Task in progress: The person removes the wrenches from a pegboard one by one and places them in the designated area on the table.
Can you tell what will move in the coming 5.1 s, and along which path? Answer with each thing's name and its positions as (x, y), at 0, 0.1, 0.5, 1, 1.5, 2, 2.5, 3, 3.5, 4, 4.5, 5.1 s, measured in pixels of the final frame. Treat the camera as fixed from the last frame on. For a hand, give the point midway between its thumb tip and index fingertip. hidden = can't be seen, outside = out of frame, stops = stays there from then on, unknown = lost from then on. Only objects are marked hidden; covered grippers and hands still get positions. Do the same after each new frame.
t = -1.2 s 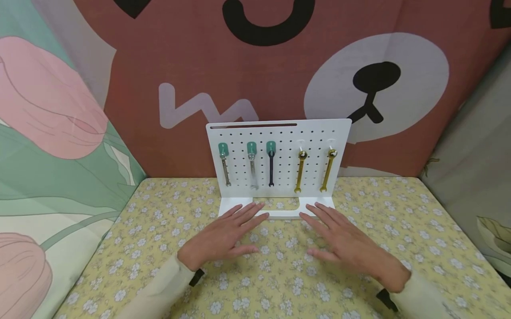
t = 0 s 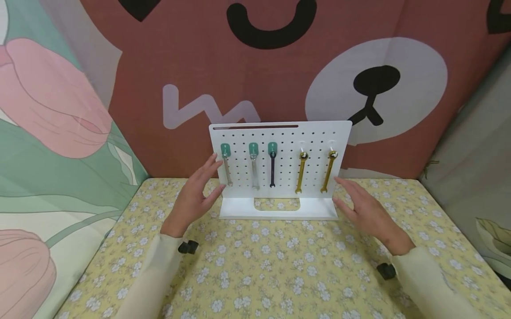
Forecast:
gold wrench: (328, 172) (328, 172) (328, 172) (328, 172) (328, 172) (328, 172) (328, 174) (328, 178) (332, 181) (334, 183) (338, 184) (343, 181)
left hand: (225, 175) (222, 169) (216, 146) (213, 126) stops
right hand: (337, 190) (337, 189) (337, 187) (336, 185) (333, 184) (330, 185) (326, 189) (326, 191) (330, 195) (334, 197) (337, 197) (344, 194)

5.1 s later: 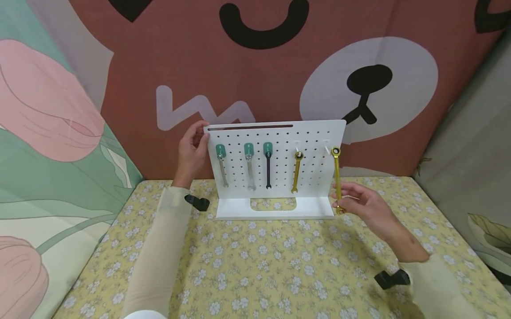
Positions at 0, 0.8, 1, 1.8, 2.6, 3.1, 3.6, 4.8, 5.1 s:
gold wrench: (338, 180) (348, 199) (348, 204) (340, 212) stops
right hand: (340, 193) (352, 210) (352, 212) (345, 217) (345, 216) (333, 206) (311, 192) (293, 194) (291, 197)

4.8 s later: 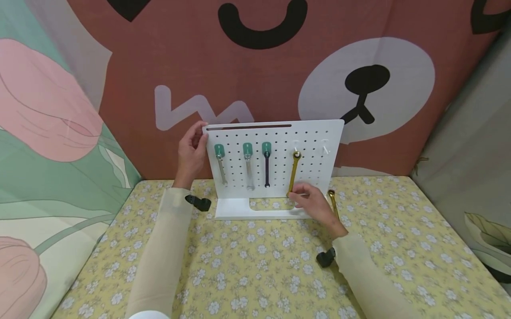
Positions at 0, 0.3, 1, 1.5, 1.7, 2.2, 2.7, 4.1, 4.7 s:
gold wrench: (293, 175) (292, 176) (295, 180) (297, 183) (298, 183) (299, 183) (306, 184) (349, 209) (348, 212)
right hand: (292, 194) (290, 196) (296, 202) (299, 203) (300, 204) (303, 204) (311, 206) (356, 223) (356, 223)

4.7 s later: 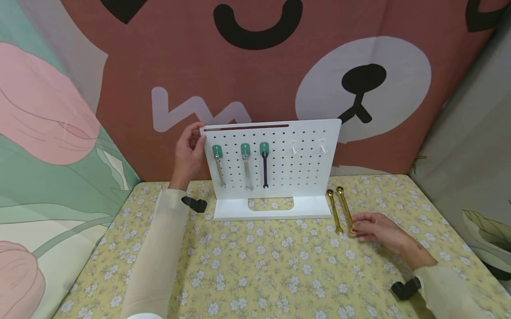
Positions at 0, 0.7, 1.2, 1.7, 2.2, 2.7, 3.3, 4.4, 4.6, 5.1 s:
right hand: (355, 222) (357, 221) (356, 223) (341, 215) (317, 207) (297, 192) (280, 188) (266, 193) (266, 196) (270, 196)

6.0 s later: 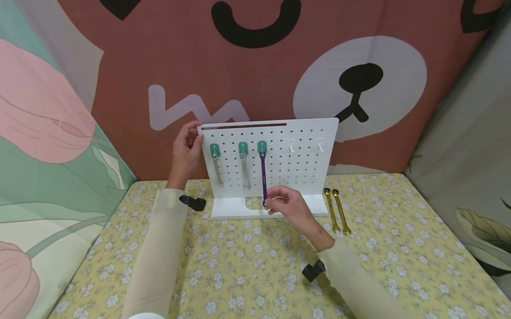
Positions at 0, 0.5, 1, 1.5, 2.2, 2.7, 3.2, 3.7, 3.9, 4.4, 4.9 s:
purple wrench: (263, 179) (263, 178) (264, 178) (265, 175) (282, 183) (302, 196) (327, 201) (345, 204) (350, 206) (351, 211) (351, 210)
right hand: (268, 198) (267, 198) (267, 197) (268, 196) (286, 206) (307, 218) (333, 220) (353, 219) (358, 220) stops

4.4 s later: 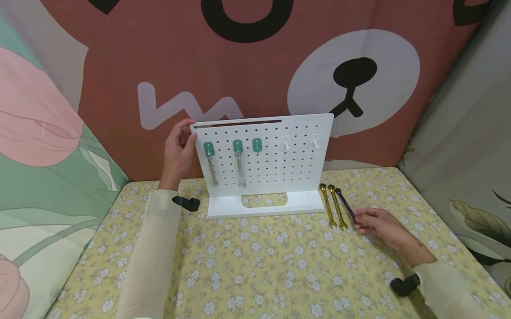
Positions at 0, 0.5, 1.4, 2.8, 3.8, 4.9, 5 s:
silver wrench: (240, 169) (240, 169) (240, 169) (240, 169) (240, 172) (241, 180) (241, 181)
right hand: (357, 215) (358, 214) (324, 211) (254, 183) (240, 185) (243, 197) (243, 198)

